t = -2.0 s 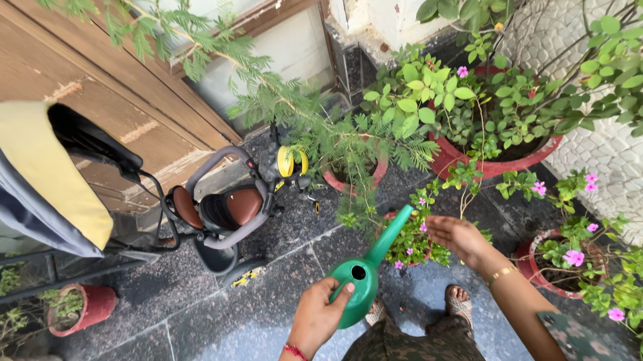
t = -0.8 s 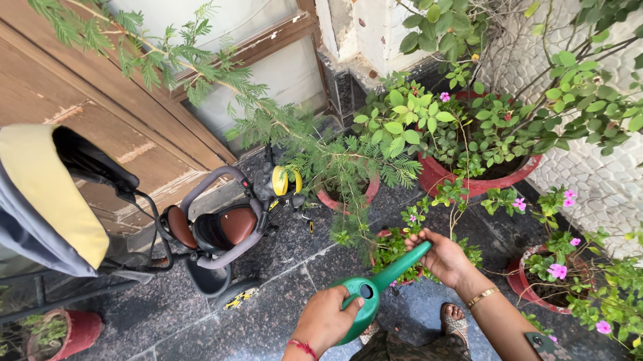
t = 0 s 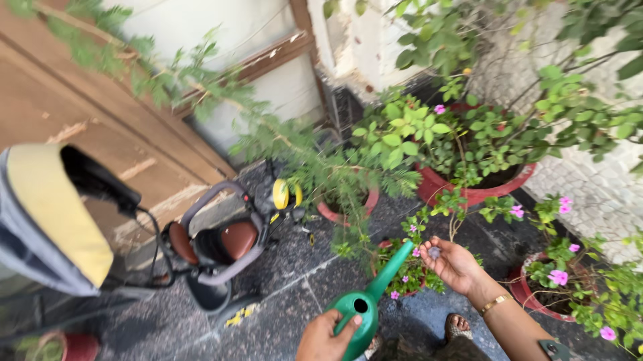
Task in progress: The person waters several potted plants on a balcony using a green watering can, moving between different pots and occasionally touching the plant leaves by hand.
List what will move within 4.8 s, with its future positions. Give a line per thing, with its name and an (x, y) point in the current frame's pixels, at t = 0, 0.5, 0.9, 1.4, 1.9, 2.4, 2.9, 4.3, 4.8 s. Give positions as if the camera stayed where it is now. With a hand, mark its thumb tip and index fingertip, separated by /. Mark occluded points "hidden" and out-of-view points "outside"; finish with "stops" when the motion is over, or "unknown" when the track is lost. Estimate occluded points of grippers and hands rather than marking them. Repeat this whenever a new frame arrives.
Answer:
green watering can: (362, 311) (380, 285) (412, 255) (481, 226) (505, 230) (505, 217) (483, 208) (448, 207) (444, 209)
left hand: (357, 318)/(343, 331) (372, 292)/(366, 307) (402, 259)/(398, 275) (472, 230)/(470, 241) (500, 212)/(501, 226) (508, 199)/(503, 211) (486, 176)/(486, 186) (445, 202)/(431, 212) (433, 208)/(420, 213)
right hand: (438, 239)/(434, 242) (541, 145)/(529, 138) (515, 132)/(507, 127) (523, 210)/(508, 217) (557, 224)/(540, 228) (523, 206)/(511, 205) (484, 181)/(480, 183) (492, 166)/(494, 170) (506, 161)/(504, 163)

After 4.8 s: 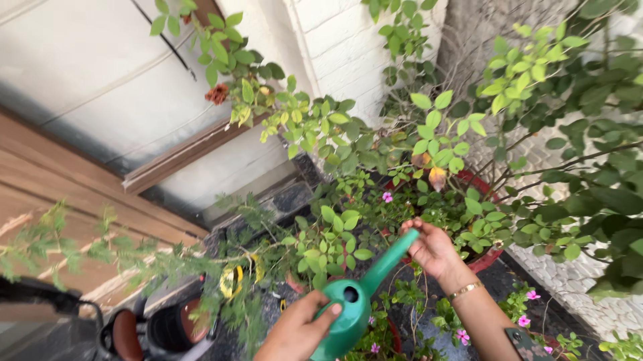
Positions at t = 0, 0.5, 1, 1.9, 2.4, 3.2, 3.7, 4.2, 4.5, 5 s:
green watering can: (350, 304) (361, 285) (354, 289) (356, 294) (354, 305) (343, 319) (337, 317) (343, 315) (344, 316) (349, 317)
left hand: (337, 307)/(328, 310) (354, 289)/(347, 297) (347, 289)/(340, 299) (358, 291)/(344, 301) (361, 301)/(339, 313) (335, 326)/(325, 335) (333, 324)/(322, 334) (341, 321)/(328, 331) (347, 321)/(330, 328) (345, 323)/(332, 334)
right hand: (421, 220)/(418, 224) (449, 136)/(430, 142) (451, 131)/(453, 148) (430, 202)/(416, 211) (421, 226)/(416, 233) (400, 183)/(397, 184) (404, 169)/(396, 170) (406, 189)/(390, 196) (399, 226)/(391, 235) (401, 222)/(393, 225)

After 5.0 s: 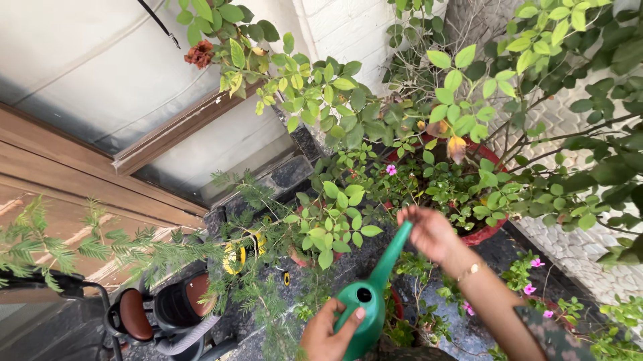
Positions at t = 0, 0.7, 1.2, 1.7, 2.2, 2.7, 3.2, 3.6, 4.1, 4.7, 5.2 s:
green watering can: (365, 305) (362, 300) (364, 306) (368, 301) (373, 310) (355, 351) outside outside outside outside outside
left hand: (361, 311)/(347, 320) (360, 305)/(346, 314) (370, 311)/(352, 309) (367, 311)/(351, 314) (371, 317)/(354, 324) outside outside outside outside outside outside
right hand: (416, 204)/(409, 208) (423, 176)/(431, 162) (419, 215)/(414, 225) (454, 210)/(445, 209) (453, 221)/(434, 219) (388, 239)/(372, 245) (368, 283)/(367, 289) (385, 301)/(379, 307) (409, 299)/(408, 308) (272, 237)/(282, 252) (239, 218)/(233, 211)

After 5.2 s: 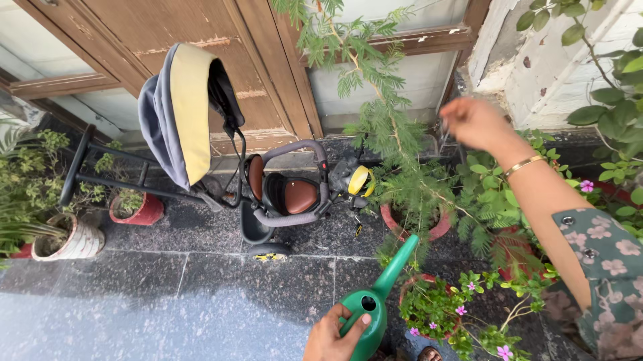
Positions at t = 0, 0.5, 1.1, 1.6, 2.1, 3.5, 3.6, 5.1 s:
green watering can: (368, 311) (373, 298) (387, 304) (409, 323) (402, 325) (371, 301) (372, 300) (402, 313)
left hand: (366, 318)/(351, 326) (371, 305)/(354, 311) (384, 308)/(369, 308) (404, 329)/(390, 321) (391, 333)/(375, 333) (365, 312)/(355, 315) (365, 312)/(355, 315) (400, 326)/(385, 321)
right hand: (445, 126)/(439, 121) (459, 160)/(461, 152) (525, 241)/(512, 246) (496, 285)/(491, 291) (498, 282)/(495, 284) (455, 137)/(443, 142) (466, 139)/(461, 136) (478, 269)/(477, 273)

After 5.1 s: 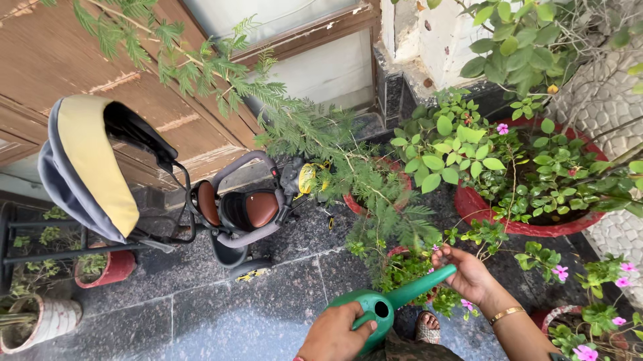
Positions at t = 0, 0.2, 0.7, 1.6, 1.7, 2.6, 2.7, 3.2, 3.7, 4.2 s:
green watering can: (375, 313) (374, 313) (373, 319) (312, 290) (306, 290) (301, 288) (301, 288) (324, 299) (343, 310) (346, 308)
left hand: (374, 327)/(360, 324) (374, 326)/(358, 325) (365, 325)/(349, 339) (310, 298)/(298, 311) (304, 295)/(290, 311) (300, 292)/(285, 309) (301, 292)/(286, 309) (322, 301)/(307, 310) (343, 314)/(327, 323) (338, 314)/(325, 325)
right hand: (448, 246)/(447, 252) (448, 247)/(445, 249) (471, 251)/(470, 252) (398, 76)/(392, 81) (394, 77)/(386, 84) (380, 128)/(388, 122) (375, 142)/(378, 132) (431, 231)/(421, 239) (432, 254)/(428, 259) (439, 253)/(436, 257)

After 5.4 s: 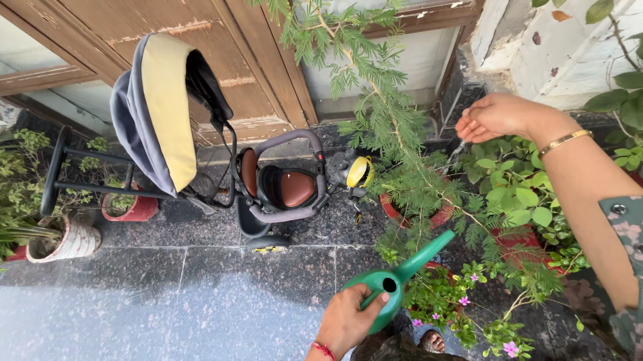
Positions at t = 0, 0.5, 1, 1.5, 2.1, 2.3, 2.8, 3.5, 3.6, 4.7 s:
green watering can: (383, 293) (377, 291) (386, 302) (403, 317) (400, 323) (403, 326) (400, 316) (382, 298) (381, 297) (392, 289)
left hand: (386, 296)/(366, 311) (379, 295)/(358, 310) (386, 306)/(366, 314) (406, 321)/(389, 320) (394, 327)/(374, 331) (390, 330)/(371, 338) (395, 319)/(377, 331) (380, 306)/(364, 317) (381, 306)/(364, 317) (405, 292)/(395, 301)
right hand: (466, 112)/(459, 130) (462, 132)/(457, 126) (501, 225)/(488, 222) (487, 273)/(480, 278) (492, 280)/(489, 281) (508, 286)/(505, 288) (576, 216)/(572, 214) (483, 98)/(474, 95) (488, 101)/(477, 97) (489, 269)/(468, 280)

